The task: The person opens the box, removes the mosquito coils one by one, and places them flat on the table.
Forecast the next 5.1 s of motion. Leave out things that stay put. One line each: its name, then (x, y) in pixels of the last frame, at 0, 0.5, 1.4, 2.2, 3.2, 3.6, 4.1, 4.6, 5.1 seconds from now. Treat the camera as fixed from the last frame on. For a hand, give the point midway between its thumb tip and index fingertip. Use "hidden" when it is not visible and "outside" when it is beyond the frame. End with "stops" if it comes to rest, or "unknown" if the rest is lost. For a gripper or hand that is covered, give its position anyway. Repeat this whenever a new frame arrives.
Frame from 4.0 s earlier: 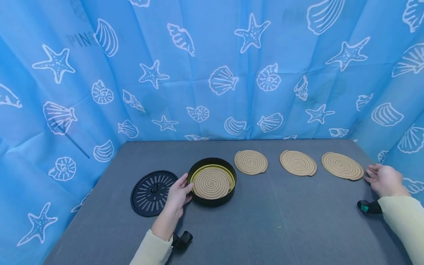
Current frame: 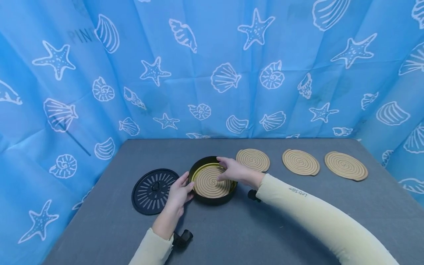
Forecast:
tan spiral mosquito coil: (213, 182) (213, 182) (213, 181) (214, 179) (223, 170) (235, 169) (248, 171) (262, 177) (265, 188)
right hand: (221, 168) (220, 168) (221, 161) (218, 166) (236, 156) (248, 155) (261, 157) (275, 163) (277, 176)

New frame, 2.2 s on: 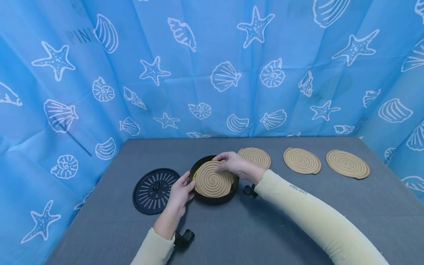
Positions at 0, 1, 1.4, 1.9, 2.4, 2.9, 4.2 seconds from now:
tan spiral mosquito coil: (215, 179) (224, 169) (235, 169) (248, 170) (262, 176) (266, 188) (261, 201)
right hand: (219, 166) (236, 155) (249, 154) (261, 156) (275, 162) (278, 175) (275, 188)

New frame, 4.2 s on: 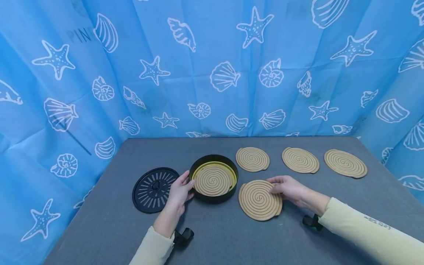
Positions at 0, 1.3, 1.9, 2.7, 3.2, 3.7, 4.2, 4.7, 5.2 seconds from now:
right hand: (273, 187) (258, 168) (230, 159) (221, 163) (219, 164) (219, 162) (219, 160) (216, 162) (218, 164)

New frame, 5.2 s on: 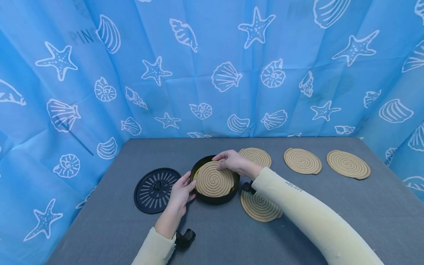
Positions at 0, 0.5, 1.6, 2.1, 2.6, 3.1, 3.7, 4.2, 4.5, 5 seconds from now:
tan spiral mosquito coil: (215, 180) (216, 179) (231, 169) (244, 166) (255, 166) (264, 167) (276, 170) (286, 174) (291, 176) (301, 182)
right hand: (220, 164) (222, 164) (242, 152) (256, 149) (269, 149) (277, 150) (287, 153) (295, 157) (299, 158) (310, 163)

